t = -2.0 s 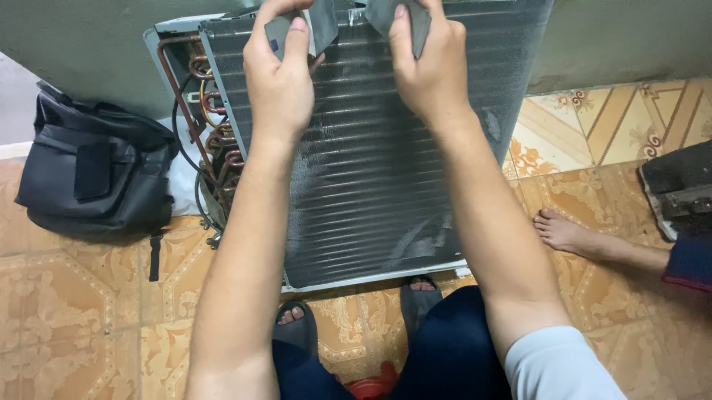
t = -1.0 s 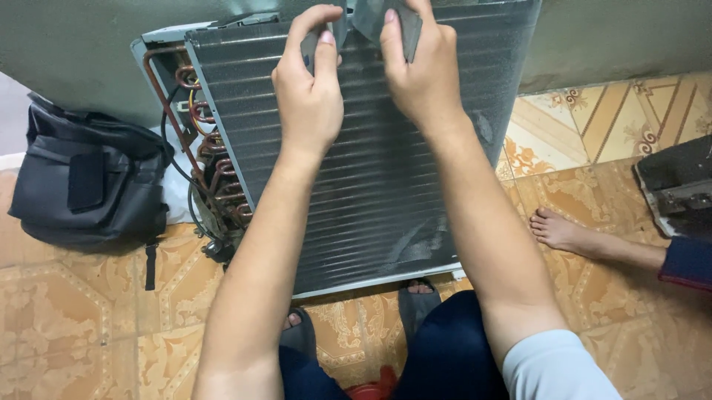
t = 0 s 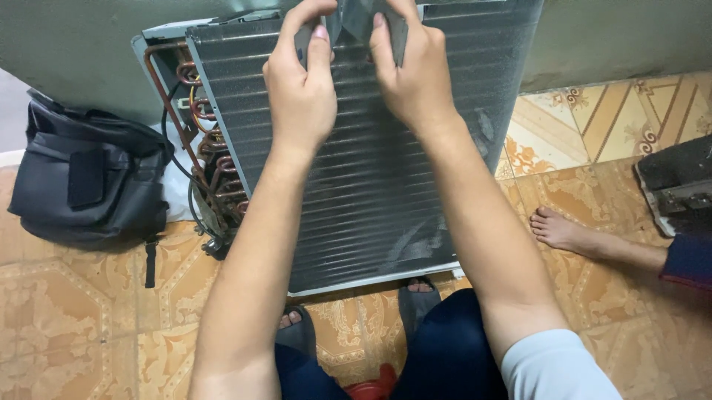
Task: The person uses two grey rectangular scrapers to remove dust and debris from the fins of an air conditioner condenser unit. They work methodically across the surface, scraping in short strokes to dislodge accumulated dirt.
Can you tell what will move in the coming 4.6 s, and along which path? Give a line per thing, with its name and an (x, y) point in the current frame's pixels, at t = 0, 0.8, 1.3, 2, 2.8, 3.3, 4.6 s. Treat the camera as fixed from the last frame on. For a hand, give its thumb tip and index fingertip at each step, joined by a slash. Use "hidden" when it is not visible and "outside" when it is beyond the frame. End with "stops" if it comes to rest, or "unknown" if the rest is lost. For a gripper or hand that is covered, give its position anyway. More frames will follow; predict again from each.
grey scraper with white band and blue mark: (325, 24) (327, 26) (326, 28) (322, 28) (323, 31) (326, 30) (334, 56)
plain grey rectangular scraper: (378, 24) (378, 26) (377, 29) (375, 29) (377, 31) (380, 30) (405, 41)
left hand: (320, 34)/(330, 5) (322, 37)/(332, 10) (320, 39)/(329, 12) (315, 38)/(324, 11) (318, 40)/(327, 15) (320, 40)/(330, 13) (329, 67)/(344, 38)
right hand: (380, 22)/outside (380, 31)/outside (378, 32)/outside (377, 31)/(375, 1) (380, 33)/(376, 2) (382, 30)/(379, 4) (414, 33)/outside

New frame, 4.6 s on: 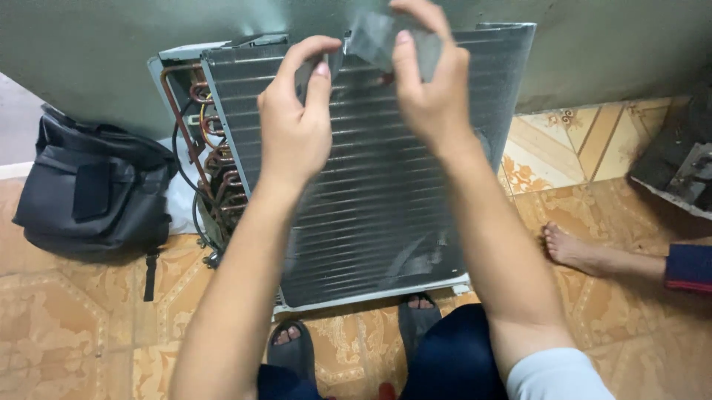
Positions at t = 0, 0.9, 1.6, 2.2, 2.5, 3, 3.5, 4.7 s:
grey scraper with white band and blue mark: (326, 61) (267, 177) (283, 177) (275, 179) (272, 175) (278, 173) (281, 177) (286, 176)
plain grey rectangular scraper: (395, 46) (371, 157) (364, 168) (369, 160) (362, 168) (348, 176) (342, 177) (342, 184)
left hand: (321, 72)/(335, 44) (257, 176)/(272, 162) (276, 177)/(286, 161) (268, 180)/(278, 161) (275, 182)/(275, 159) (274, 180)/(279, 160) (278, 183)/(284, 163) (284, 184)/(289, 165)
right hand: (404, 37)/(396, 5) (378, 148)/(362, 135) (358, 162)/(346, 140) (365, 156)/(355, 135) (356, 160)/(346, 140) (343, 175)/(331, 157) (336, 173)/(324, 156) (332, 179)/(321, 165)

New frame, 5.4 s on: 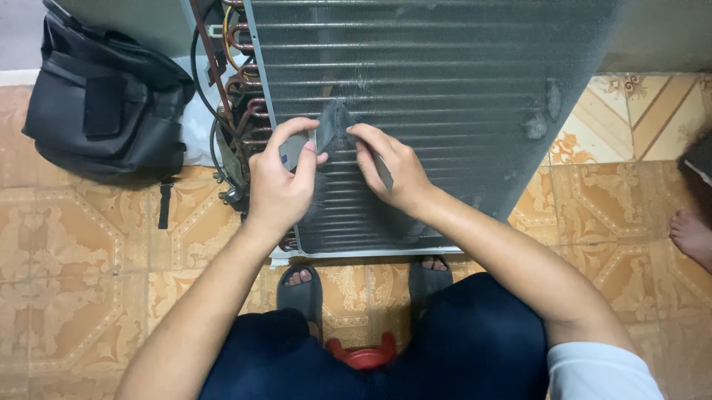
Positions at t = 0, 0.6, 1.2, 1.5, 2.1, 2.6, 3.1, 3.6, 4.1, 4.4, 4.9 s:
plain grey rectangular scraper: (373, 151) (354, 153) (378, 146) (377, 137) (368, 144) stops
left hand: (309, 147)/(319, 124) (312, 147)/(321, 123) (310, 146)/(319, 122) (297, 139)/(305, 115) (303, 142)/(311, 118) (306, 145)/(312, 119) stops
right hand: (362, 145)/(351, 129) (351, 151)/(338, 131) (366, 137)/(353, 125) (371, 132)/(359, 119) (358, 138)/(347, 125) (356, 142)/(344, 127) stops

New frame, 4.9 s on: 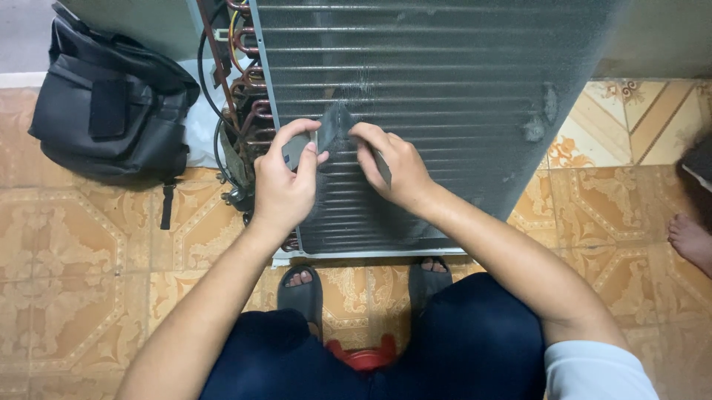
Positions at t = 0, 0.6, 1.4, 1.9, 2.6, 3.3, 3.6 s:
plain grey rectangular scraper: (373, 150) (371, 150) (373, 150) (374, 153) (367, 147) (366, 150) (396, 133)
left hand: (311, 146)/(319, 124) (312, 147)/(321, 124) (310, 145)/(316, 122) (309, 145)/(313, 125) (300, 145)/(305, 125) (302, 147)/(307, 130) (300, 150)/(306, 132)
right hand: (359, 143)/(349, 132) (360, 145)/(349, 132) (362, 143)/(353, 133) (362, 145)/(351, 133) (355, 140)/(345, 131) (353, 144)/(343, 129) (387, 127)/(377, 106)

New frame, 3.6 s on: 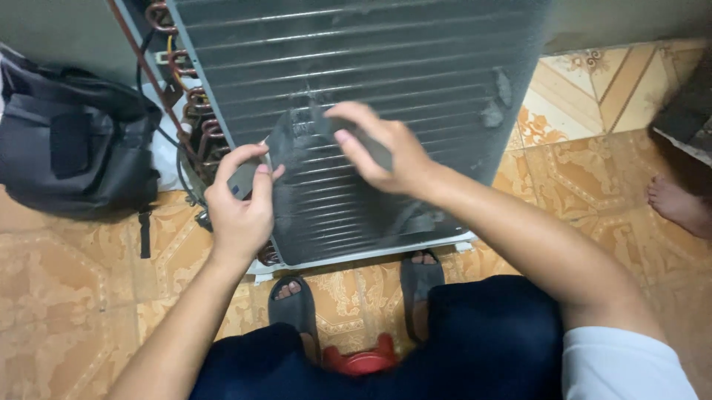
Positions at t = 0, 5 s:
grey scraper with white band and blue mark: (267, 153) (269, 189)
left hand: (264, 165)/(266, 147) (256, 196)/(256, 169)
right hand: (348, 133)/(335, 113) outside

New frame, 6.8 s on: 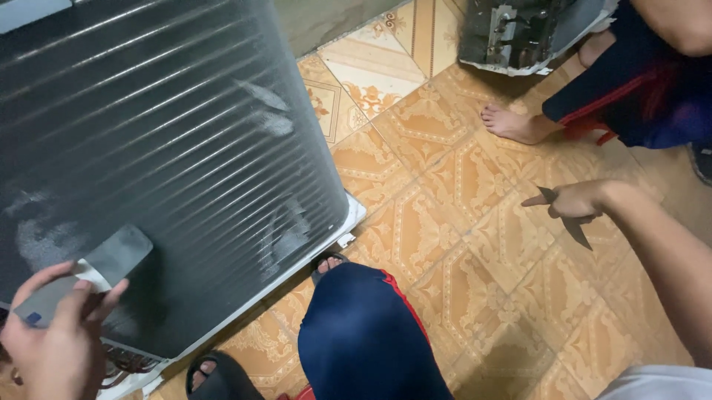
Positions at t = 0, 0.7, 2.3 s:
grey scraper with white band and blue mark: (90, 276) (80, 281) (75, 276)
plain grey rectangular scraper: (566, 218) (585, 181) (663, 166)
left hand: (80, 290)/(63, 267) (63, 296)/(48, 269) (55, 294)/(50, 265)
right hand: (561, 211)/(533, 211) (584, 164)/(567, 147) (659, 204)/(604, 193)

